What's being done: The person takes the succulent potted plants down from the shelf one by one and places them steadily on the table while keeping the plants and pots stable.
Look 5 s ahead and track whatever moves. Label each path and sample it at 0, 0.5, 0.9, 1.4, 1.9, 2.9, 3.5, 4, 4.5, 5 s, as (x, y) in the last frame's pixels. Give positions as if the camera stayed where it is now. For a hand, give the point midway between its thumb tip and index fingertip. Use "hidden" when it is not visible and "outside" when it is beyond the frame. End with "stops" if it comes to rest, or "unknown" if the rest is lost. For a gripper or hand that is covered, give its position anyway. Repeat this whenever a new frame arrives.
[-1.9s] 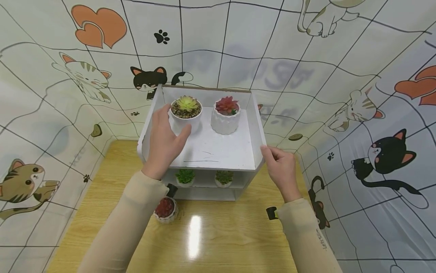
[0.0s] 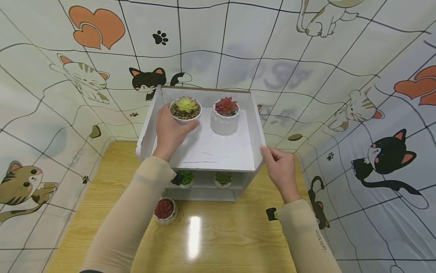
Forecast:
yellow-green succulent in white pot: (185, 113) (185, 113) (185, 115) (184, 118) (183, 122) (183, 128) (181, 133) (177, 138) (176, 144) (174, 148)
left hand: (188, 113) (188, 113) (187, 114) (187, 117) (186, 122) (186, 128) (183, 133) (180, 139) (178, 145) (176, 150)

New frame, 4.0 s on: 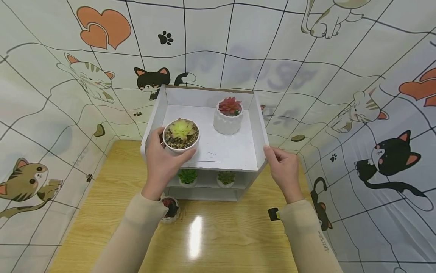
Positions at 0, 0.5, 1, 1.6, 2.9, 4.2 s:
yellow-green succulent in white pot: (181, 137) (180, 143) (178, 148) (177, 152) (178, 166) (181, 179)
left hand: (184, 139) (182, 144) (180, 149) (179, 154) (180, 169) (183, 182)

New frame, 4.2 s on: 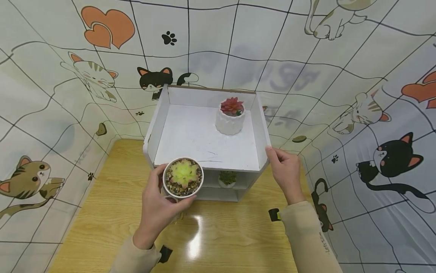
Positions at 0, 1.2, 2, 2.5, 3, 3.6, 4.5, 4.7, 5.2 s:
yellow-green succulent in white pot: (183, 179) (185, 191) (185, 195) (185, 198) (186, 200) (187, 201) (190, 203) stops
left hand: (186, 181) (187, 195) (187, 198) (188, 201) (188, 203) (190, 205) (192, 207) stops

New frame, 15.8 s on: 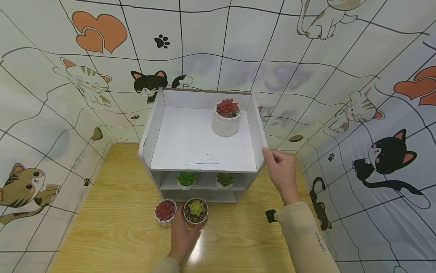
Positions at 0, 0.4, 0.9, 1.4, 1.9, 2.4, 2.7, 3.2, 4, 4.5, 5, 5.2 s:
left hand: (196, 214) (194, 213) (193, 211) (182, 198) (162, 184) (149, 170) (144, 161) (148, 147) (148, 134) (147, 133) (148, 139) (148, 139)

